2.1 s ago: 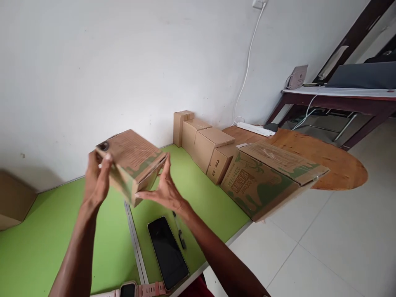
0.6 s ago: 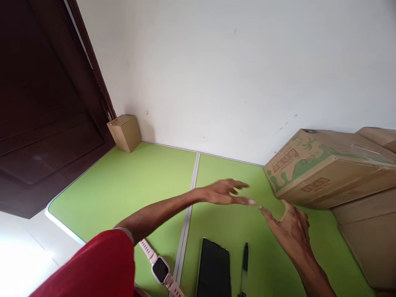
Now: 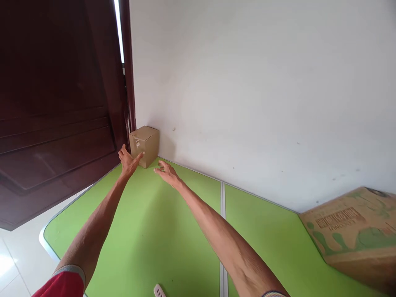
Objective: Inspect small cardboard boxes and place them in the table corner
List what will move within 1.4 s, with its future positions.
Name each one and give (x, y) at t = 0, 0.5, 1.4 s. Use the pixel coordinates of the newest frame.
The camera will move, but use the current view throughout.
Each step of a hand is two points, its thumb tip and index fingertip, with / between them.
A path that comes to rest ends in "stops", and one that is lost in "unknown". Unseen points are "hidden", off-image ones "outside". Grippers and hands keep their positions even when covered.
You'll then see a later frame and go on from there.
small plain cardboard box: (145, 146) (156, 154) (211, 227)
left hand: (144, 151)/(126, 145) (141, 154)/(148, 155) (172, 216)/(183, 198)
right hand: (153, 169)/(156, 162) (153, 157)/(161, 151) (210, 257)/(215, 214)

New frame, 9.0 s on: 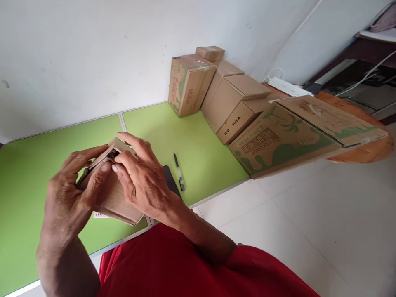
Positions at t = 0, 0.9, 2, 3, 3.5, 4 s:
small plain cardboard box: (116, 186) (121, 178) (118, 190) (124, 187) (118, 185) (119, 184)
black and clear pen: (179, 172) (185, 174) (173, 193) (196, 178) (176, 162) (180, 169)
left hand: (113, 164)/(113, 149) (104, 153)/(106, 143) (110, 166)/(119, 150) (108, 163)/(117, 150) (96, 162)/(106, 151) (96, 162)/(105, 148)
right hand: (114, 164)/(112, 168) (194, 165)/(185, 171) (135, 173)/(125, 173) (150, 163)/(144, 169) (173, 155)/(161, 153) (186, 164)/(171, 161)

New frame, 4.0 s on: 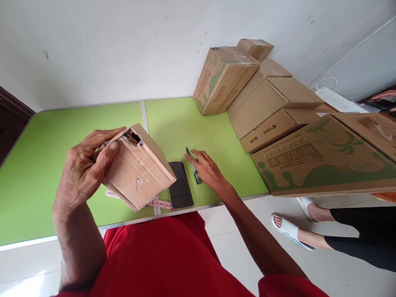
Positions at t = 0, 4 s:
black smartphone: (180, 185) (193, 159)
right hand: (201, 163)/(185, 156) (256, 146)/(158, 167)

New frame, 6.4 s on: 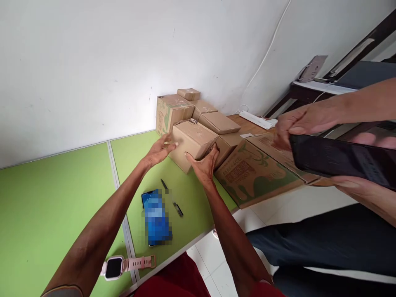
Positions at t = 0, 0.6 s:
right hand: (184, 154)/(211, 141) (186, 154)/(199, 146)

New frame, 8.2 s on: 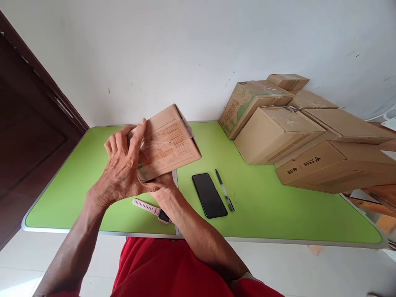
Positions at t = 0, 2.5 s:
coconut-print box with handwritten numbers: (166, 143) (166, 155)
left hand: (166, 185)/(146, 120) (163, 129)/(155, 109)
right hand: (151, 139)/(134, 141) (166, 126)/(174, 127)

